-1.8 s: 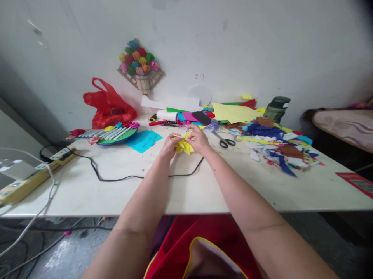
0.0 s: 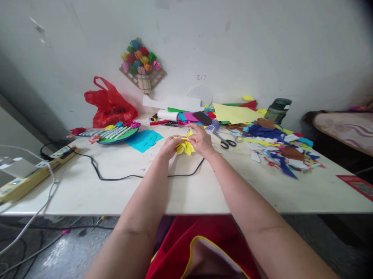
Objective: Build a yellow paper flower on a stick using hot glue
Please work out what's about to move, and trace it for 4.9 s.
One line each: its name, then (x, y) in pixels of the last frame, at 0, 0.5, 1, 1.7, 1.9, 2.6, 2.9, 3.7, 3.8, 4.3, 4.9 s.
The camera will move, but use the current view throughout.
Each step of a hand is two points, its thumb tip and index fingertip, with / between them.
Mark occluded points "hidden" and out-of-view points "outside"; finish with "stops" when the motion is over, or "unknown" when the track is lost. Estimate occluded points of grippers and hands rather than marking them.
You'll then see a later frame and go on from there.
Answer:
yellow paper flower: (186, 146) (186, 146) (188, 147) (188, 147) (187, 146) (185, 146) (185, 145) (185, 144) (184, 143) (183, 142) (180, 140)
thin wooden stick: hidden hidden hidden hidden hidden hidden hidden (185, 137) (186, 137) (184, 136) (194, 136)
left hand: (185, 141)/(185, 139) (185, 140)/(185, 140) (188, 143)/(187, 142) (188, 143)/(188, 141) (186, 141)/(186, 141) (184, 139)/(184, 139) (183, 139)/(186, 138) (183, 140)/(184, 137) (183, 140)/(184, 137) (181, 138)/(181, 136) (178, 133)/(177, 134)
right hand: (189, 139)/(187, 144) (189, 140)/(187, 142) (190, 141)/(189, 142) (191, 141)/(189, 143) (190, 141)/(189, 144) (188, 140)/(189, 145) (189, 139)/(188, 141) (188, 138)/(186, 138) (189, 138)/(186, 137) (190, 138)/(188, 138) (195, 137)/(192, 137)

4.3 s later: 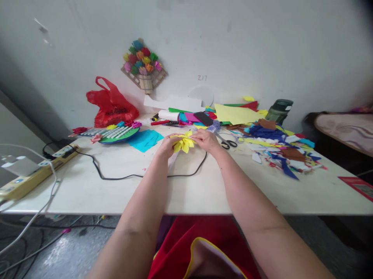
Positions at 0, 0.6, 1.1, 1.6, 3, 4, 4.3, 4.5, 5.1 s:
white hot glue gun: hidden (193, 140) (193, 140) (190, 138) (196, 131) (191, 134) stops
thin wooden stick: (185, 136) (195, 136) (211, 146) (226, 155) hidden hidden hidden hidden hidden
left hand: (182, 138)/(182, 136) (179, 133)/(178, 134) (178, 131)/(176, 133) (177, 131)/(174, 132) (176, 132)/(173, 135) stops
right hand: (192, 138)/(189, 138) (196, 137)/(193, 137) (210, 141)/(210, 142) (196, 145)/(192, 136) (194, 138)/(198, 142) (190, 141)/(192, 140) stops

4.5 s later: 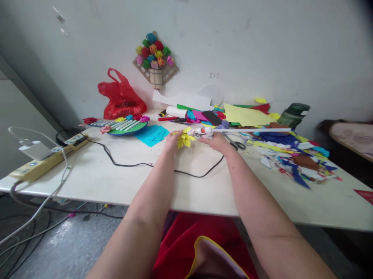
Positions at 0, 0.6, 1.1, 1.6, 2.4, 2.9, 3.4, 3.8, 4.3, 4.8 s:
yellow paper flower: (185, 139) (185, 138) (185, 138) (185, 138) (185, 138) (185, 138) (185, 137) (185, 138) (187, 137) (193, 142)
white hot glue gun: (202, 132) (201, 132) (201, 132) (203, 131) (201, 131) (201, 132) (204, 130) (207, 128) (210, 124) (205, 124)
left hand: (185, 130)/(182, 132) (185, 130)/(182, 132) (184, 129)/(182, 132) (183, 129)/(182, 131) (184, 129)/(182, 131) (184, 129)/(182, 131) (183, 129)/(182, 131) (183, 129)/(181, 131) (186, 131)/(184, 131) (193, 135)/(193, 134)
right hand: (198, 139)/(200, 137) (198, 140)/(199, 135) (198, 139)/(199, 133) (198, 138)/(198, 132) (197, 139)/(199, 133) (197, 139)/(199, 134) (200, 137)/(202, 136) (201, 135)/(205, 138) (204, 132)/(208, 132) (208, 134)/(209, 122)

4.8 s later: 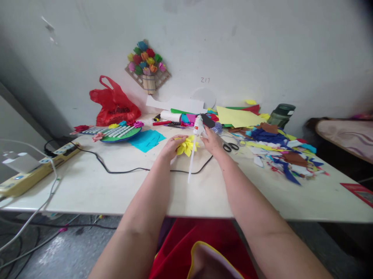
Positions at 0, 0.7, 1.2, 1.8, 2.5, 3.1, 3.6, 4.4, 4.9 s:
yellow paper flower: (188, 146) (193, 150) (196, 149) (189, 144) (182, 142) stops
white hot glue gun: (198, 128) (198, 126) (199, 126) (210, 124) (201, 131) (195, 134) (196, 134) (196, 134) (199, 131)
left hand: (187, 138)/(187, 137) (194, 143)/(192, 143) (194, 142)/(194, 142) (187, 135)/(188, 137) (180, 132)/(179, 135) stops
right hand: (202, 137)/(203, 125) (203, 136)/(203, 124) (202, 135)/(203, 123) (206, 132)/(207, 126) (200, 139)/(204, 143) (195, 141)/(200, 143) (195, 141)/(199, 142) (195, 142)/(200, 142) (197, 138)/(203, 141)

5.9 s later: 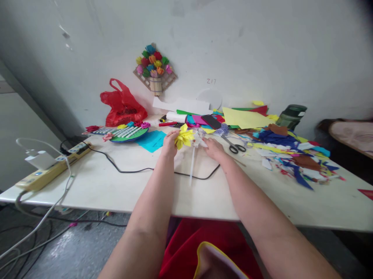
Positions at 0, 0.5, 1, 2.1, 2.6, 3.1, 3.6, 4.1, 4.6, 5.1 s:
yellow paper flower: (185, 136) (189, 140) (192, 141) (191, 141) (192, 136) (199, 137) (197, 142) (195, 146) stops
white hot glue gun: (199, 139) (204, 145) stops
left hand: (180, 130)/(179, 132) (187, 133)/(185, 134) (190, 135)/(188, 135) (188, 132)/(189, 134) (186, 131)/(186, 131) (191, 131)/(193, 132) (187, 130)/(188, 127) (195, 136)/(194, 137) (195, 138)/(191, 141) (198, 138)/(194, 135)
right hand: (204, 147)/(201, 138) (204, 147)/(202, 142) (199, 137)/(196, 134) (198, 138)/(196, 137) (203, 132)/(204, 139) (206, 133)/(209, 137) (206, 135)/(208, 139) (202, 138)/(204, 140) (200, 137)/(201, 139) (200, 136)/(201, 138)

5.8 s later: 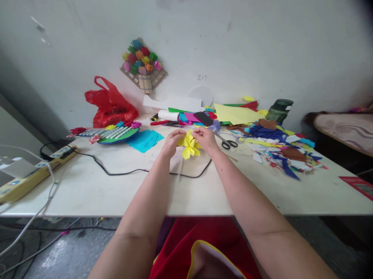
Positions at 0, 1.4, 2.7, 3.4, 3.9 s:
yellow paper flower: (189, 145) (183, 139) (186, 146) (187, 151) (187, 152)
thin wooden stick: (232, 157) hidden (200, 133) (193, 136) (192, 138)
left hand: (184, 137)/(185, 135) (176, 134)/(173, 136) (183, 140)/(180, 140) (185, 142)/(184, 144) (188, 144)/(187, 145)
right hand: (191, 134)/(192, 134) (212, 144)/(214, 141) (206, 133)/(204, 136) (193, 136)/(192, 138) (194, 140)/(190, 141)

